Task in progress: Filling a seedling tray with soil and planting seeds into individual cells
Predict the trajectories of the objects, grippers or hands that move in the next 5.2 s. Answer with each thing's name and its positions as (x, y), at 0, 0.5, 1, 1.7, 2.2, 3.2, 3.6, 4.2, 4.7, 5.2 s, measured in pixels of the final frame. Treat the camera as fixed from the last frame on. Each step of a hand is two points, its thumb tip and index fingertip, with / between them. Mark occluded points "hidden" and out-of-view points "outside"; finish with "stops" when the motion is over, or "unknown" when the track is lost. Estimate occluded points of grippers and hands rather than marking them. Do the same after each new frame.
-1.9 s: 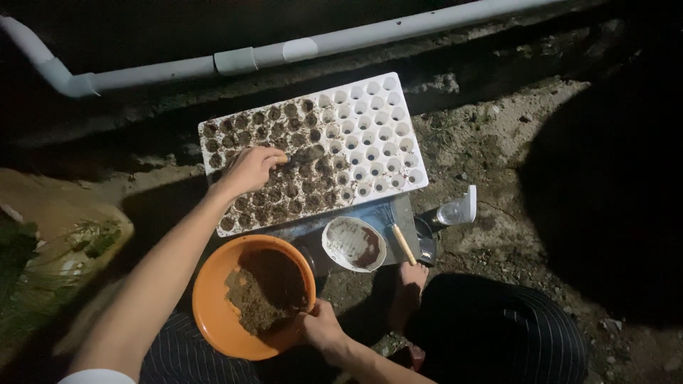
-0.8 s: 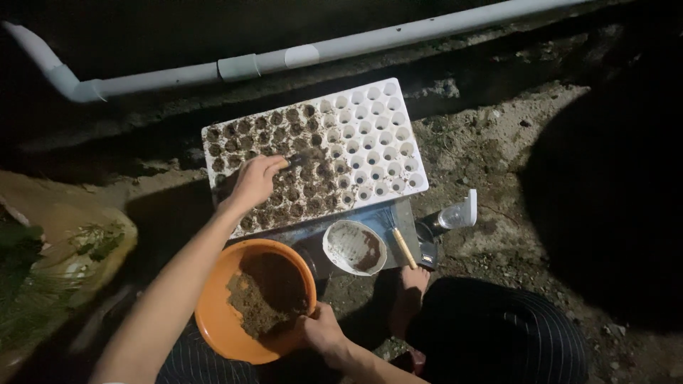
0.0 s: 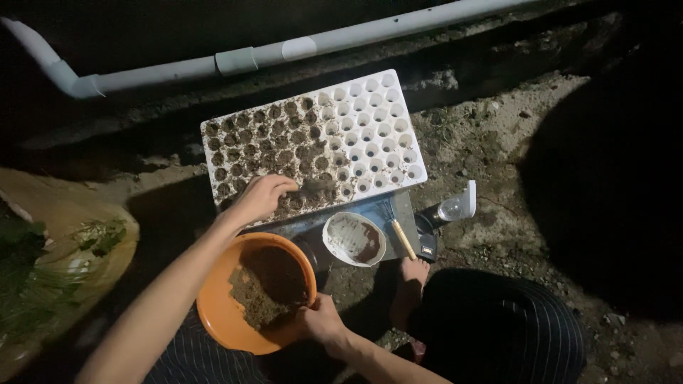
small wooden-handled trowel: (302, 187) (302, 192) (301, 206) (303, 201) (300, 192) (293, 190) (294, 187) (234, 273) (260, 283) (253, 288)
left hand: (286, 190)/(299, 188) (289, 190)/(300, 191) (287, 214)/(295, 211) (289, 209)/(295, 197) (280, 196)/(293, 185) (263, 196)/(286, 185) (259, 193)/(286, 184) (225, 305)/(228, 288) (253, 305)/(255, 287) (242, 305)/(248, 294)

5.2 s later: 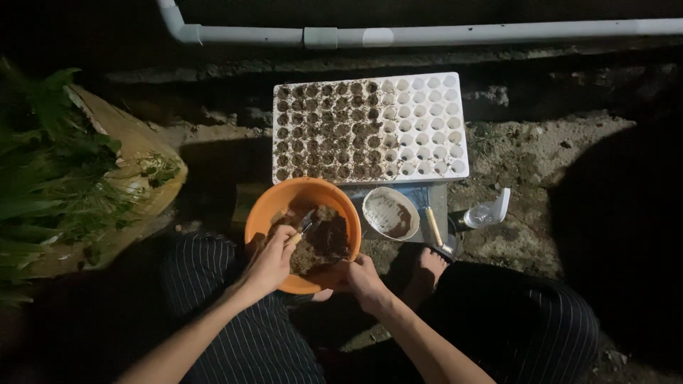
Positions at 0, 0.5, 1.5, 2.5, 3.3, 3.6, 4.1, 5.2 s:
orange plastic bowl of soil: (303, 236) (307, 231) (307, 228) (307, 226) (308, 230) (310, 223) (307, 219) (304, 223)
small wooden-handled trowel: (301, 231) (311, 193) (357, 111) (352, 115) (343, 122) (298, 220) (311, 224) (348, 126)
left hand: (289, 243)/(295, 236) (306, 204)/(304, 200) (350, 107)/(354, 115) (349, 118)/(348, 123) (336, 125)/(341, 123) (290, 238)/(295, 236) (306, 227)/(311, 228) (345, 129)/(346, 128)
right hand: (329, 263)/(323, 263) (338, 255)/(333, 257) (338, 261)/(330, 253) (338, 257)/(328, 246) (338, 258)/(330, 253) (330, 249)/(327, 245) (326, 251)/(330, 254) (321, 280)/(347, 272)

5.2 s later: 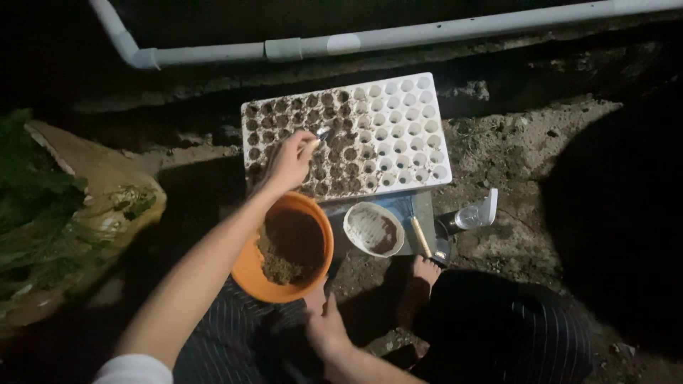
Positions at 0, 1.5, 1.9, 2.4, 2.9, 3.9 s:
small wooden-handled trowel: (317, 139) (301, 140) (248, 264) (258, 257) (287, 254) (303, 167)
left hand: (314, 143)/(316, 141) (297, 147)/(300, 138) (244, 276)/(247, 278) (263, 264)/(257, 279) (282, 255)/(288, 254) (294, 173)/(300, 167)
right hand: (304, 305)/(334, 291) (294, 321)/(293, 290) (305, 269)/(315, 263) (315, 271)/(311, 272) (311, 267)/(304, 271) (305, 308)/(319, 292)

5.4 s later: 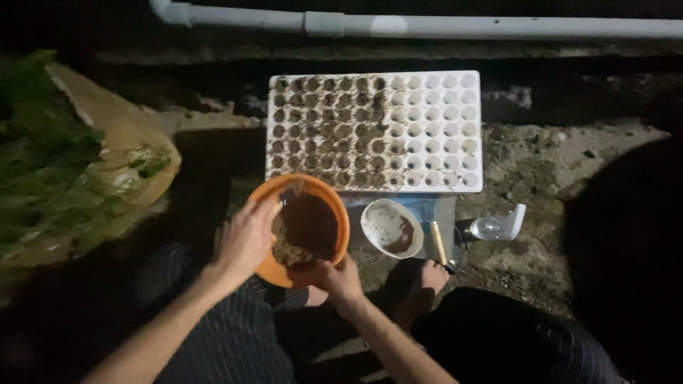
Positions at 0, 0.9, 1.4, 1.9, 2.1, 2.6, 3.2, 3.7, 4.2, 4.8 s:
small wooden-handled trowel: (281, 203) (307, 232) (300, 232) (319, 170) (354, 116) (377, 85) (379, 103) (371, 106) (374, 104) (368, 124)
left hand: (275, 213)/(278, 200) (303, 242)/(307, 237) (294, 241)/(300, 230) (314, 176)/(319, 166) (349, 119)/(353, 117) (355, 97)/(362, 95) (363, 121)/(371, 127) (361, 122)/(364, 128) (369, 110)/(365, 117) (356, 144)/(365, 123)
right hand: (323, 263)/(322, 254) (319, 265)/(317, 262) (319, 261)/(320, 259) (317, 308)/(342, 289) (297, 320)/(304, 297) (297, 312)/(290, 292) (291, 317)/(286, 306) (289, 317)/(285, 308) (294, 318)/(284, 307) (294, 314)/(289, 303)

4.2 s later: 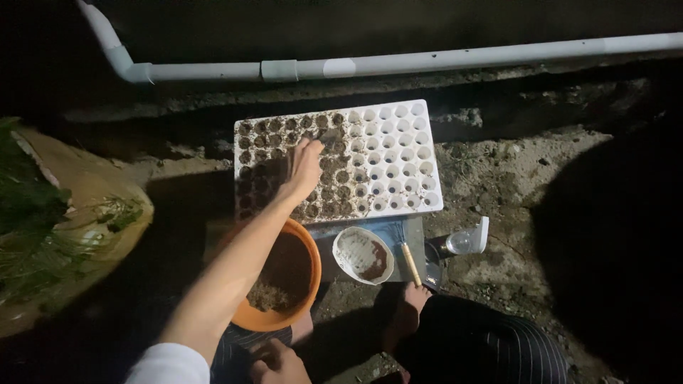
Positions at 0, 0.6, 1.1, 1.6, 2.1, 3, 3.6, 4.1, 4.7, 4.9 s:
small wooden-handled trowel: (322, 142) (322, 160) (253, 268) (253, 285) stops
clear spray bottle with white trigger: (462, 241) (462, 241) (462, 241) (462, 241) (470, 241) (252, 203) (240, 207) (281, 192) (283, 209) (291, 212)
left hand: (319, 147)/(316, 154) (312, 179)/(319, 158) (249, 269)/(246, 274) (248, 253)/(237, 263) (268, 244)/(272, 239) (292, 212)/(271, 151) (281, 202)/(269, 186) (306, 159)/(301, 167) (307, 173)/(300, 185) (314, 182)/(307, 186)
right hand: (260, 365)/(250, 355) (261, 361)/(257, 349) (306, 327)/(296, 330) (473, 225)/(512, 224) (475, 216)/(490, 218) (385, 222)/(403, 181) (390, 227)/(389, 191) stops

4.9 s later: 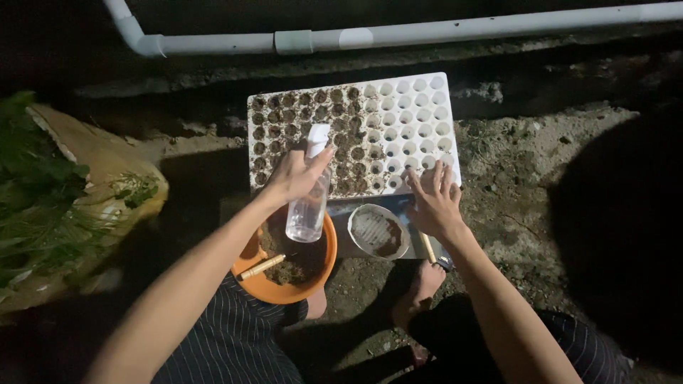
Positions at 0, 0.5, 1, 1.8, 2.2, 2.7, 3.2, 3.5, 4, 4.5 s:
clear spray bottle with white trigger: (309, 191) (314, 186) (321, 181) (334, 192) (335, 191) (384, 204) (403, 209) (390, 203) (388, 197) (388, 197)
left hand: (335, 159)/(327, 165) (334, 147)/(330, 166) (343, 143)/(331, 164) (362, 154)/(345, 177) (358, 151)/(343, 171) (394, 165)/(383, 175) (287, 160)/(297, 139) (232, 156)/(223, 153) (243, 153)/(235, 151) (251, 156)/(242, 152)
right hand: (408, 211)/(410, 172) (409, 211)/(410, 171) (410, 214)/(410, 169) (408, 212)/(410, 171) (411, 213)/(410, 172) (379, 221)/(374, 158) (387, 197)/(388, 182) (361, 182)/(373, 169) (363, 174)/(374, 170) (366, 183)/(378, 179)

